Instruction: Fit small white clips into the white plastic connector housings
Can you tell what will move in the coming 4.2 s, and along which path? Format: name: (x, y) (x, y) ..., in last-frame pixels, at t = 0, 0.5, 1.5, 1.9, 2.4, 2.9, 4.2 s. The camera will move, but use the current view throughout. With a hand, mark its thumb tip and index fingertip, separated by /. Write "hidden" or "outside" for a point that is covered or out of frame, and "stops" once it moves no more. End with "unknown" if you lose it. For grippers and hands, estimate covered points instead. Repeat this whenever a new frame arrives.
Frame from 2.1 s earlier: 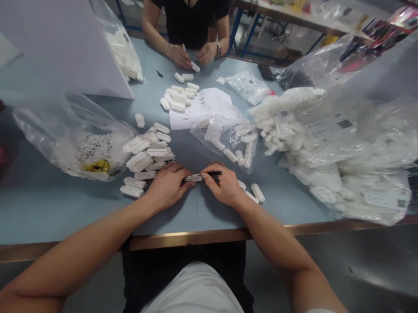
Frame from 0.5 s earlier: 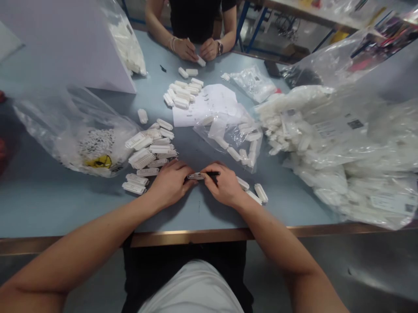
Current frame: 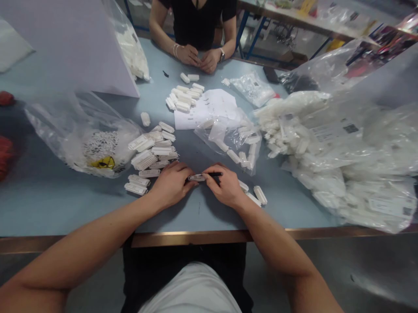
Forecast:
black pen-like tool: (214, 175) (211, 176) (233, 165) (228, 167) (221, 171) (212, 180) (204, 168)
white connector housing: (197, 178) (197, 179) (197, 173) (194, 170) (145, 137) hidden hidden
white connector housing: (243, 186) (243, 186) (243, 186) (243, 186) (243, 186) (243, 186) (200, 174)
left hand: (195, 180)/(194, 177) (196, 180)/(193, 177) (195, 174)/(193, 170) (193, 173)/(191, 169) (142, 140)/(139, 134) (171, 162)/(179, 163) (199, 181)/(196, 163)
right hand: (205, 174)/(202, 175) (204, 175)/(200, 176) (223, 162)/(219, 163) (220, 164)/(216, 165) (214, 169)/(211, 170) (212, 178)/(200, 171) (199, 172)/(204, 168)

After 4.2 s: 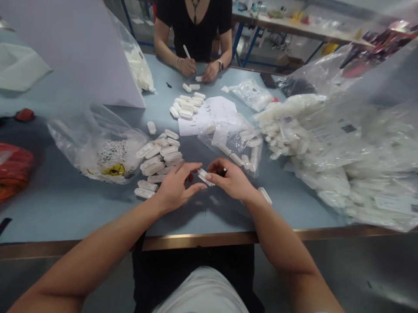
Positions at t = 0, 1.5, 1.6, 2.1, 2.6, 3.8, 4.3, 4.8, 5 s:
white connector housing: (206, 177) (214, 207) (214, 209) (213, 210) (208, 191) (203, 183) (204, 187) (205, 178) (206, 178)
left hand: (205, 185)/(201, 167) (204, 212)/(210, 207) (204, 212)/(209, 207) (201, 212)/(206, 209) (202, 195)/(206, 190) (201, 186)/(202, 176) (202, 189)/(205, 183) (199, 182)/(199, 176) (199, 183)/(199, 177)
right hand: (205, 175)/(209, 172) (197, 175)/(193, 175) (190, 175)/(186, 177) (188, 172)/(185, 174) (215, 168)/(214, 167) (208, 181)/(204, 186) (204, 185)/(207, 184) (200, 182)/(202, 173) (199, 182)/(202, 174)

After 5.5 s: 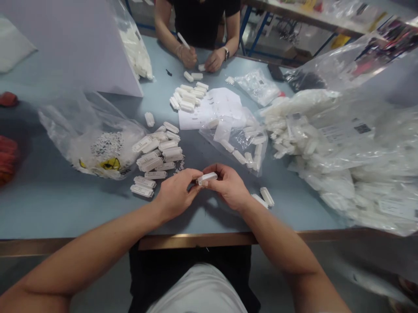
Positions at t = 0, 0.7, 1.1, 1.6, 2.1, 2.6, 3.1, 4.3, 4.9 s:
white connector housing: (206, 179) (224, 227) (225, 229) (225, 228) (212, 189) (204, 179) (203, 180) (217, 204) (218, 224)
left hand: (199, 182)/(202, 177) (220, 230)/(215, 235) (222, 233)/(218, 236) (221, 230)/(214, 236) (208, 195)/(207, 187) (205, 183)/(200, 173) (204, 183)/(200, 174) (208, 207)/(213, 207) (209, 225)/(216, 227)
right hand: (200, 183)/(204, 175) (188, 181)/(180, 179) (193, 180)/(186, 182) (187, 181)/(186, 184) (216, 163)/(210, 161) (209, 176)/(205, 177) (209, 177)/(203, 179) (211, 177)/(206, 165) (193, 176)/(191, 180)

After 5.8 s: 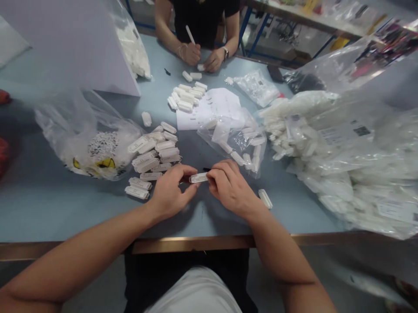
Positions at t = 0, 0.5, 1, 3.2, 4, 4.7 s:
white connector housing: (199, 178) (199, 179) (199, 179) (209, 211) (210, 234) (202, 179)
left hand: (197, 182)/(196, 175) (196, 182)/(196, 175) (195, 182)/(198, 177) (207, 214)/(208, 209) (205, 238)/(211, 234) (202, 184)/(197, 172)
right hand: (212, 179)/(207, 181) (209, 180)/(205, 181) (209, 179)/(203, 181) (212, 183)/(197, 190) (187, 177)/(186, 179) (212, 172)/(213, 171)

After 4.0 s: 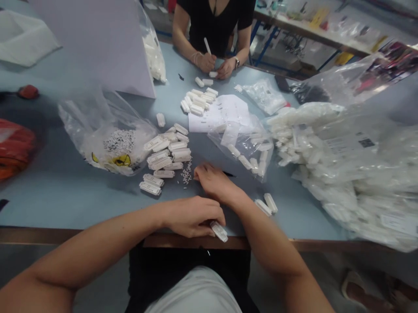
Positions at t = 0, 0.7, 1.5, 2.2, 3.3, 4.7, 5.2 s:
white connector housing: (219, 231) (213, 178) (213, 182) (223, 222) (221, 225) (210, 177) (213, 181)
left hand: (214, 234)/(220, 231) (213, 183)/(208, 171) (208, 186)/(210, 178) (215, 224)/(222, 222) (217, 227)/(221, 222) (207, 181)/(208, 175) (207, 184)/(209, 177)
right hand: (197, 176)/(195, 178) (223, 172)/(224, 171) (217, 183)/(217, 177) (212, 174)/(211, 169) (202, 172)/(197, 172) (223, 178)/(213, 178) (217, 181)/(215, 173)

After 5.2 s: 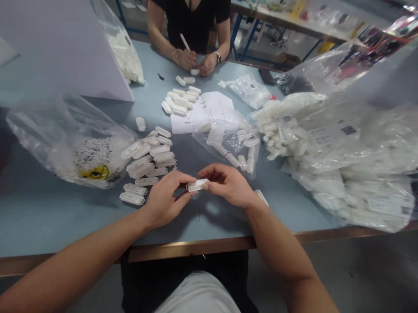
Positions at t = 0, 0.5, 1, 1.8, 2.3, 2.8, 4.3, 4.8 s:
white connector housing: (198, 185) (205, 243) (206, 210) (195, 181) (198, 185) (212, 234) (194, 180) (195, 183)
left hand: (192, 189)/(194, 182) (201, 245)/(209, 247) (201, 214)/(205, 208) (192, 185)/(192, 179) (189, 189)/(195, 186) (200, 234)/(210, 237) (192, 184)/(191, 180) (191, 187)/(192, 183)
right hand: (201, 186)/(200, 177) (187, 183)/(184, 184) (203, 177)/(199, 176) (203, 180)/(203, 179) (201, 187)/(202, 178) (185, 181)/(180, 180) (207, 176)/(198, 178) (203, 179)/(200, 173)

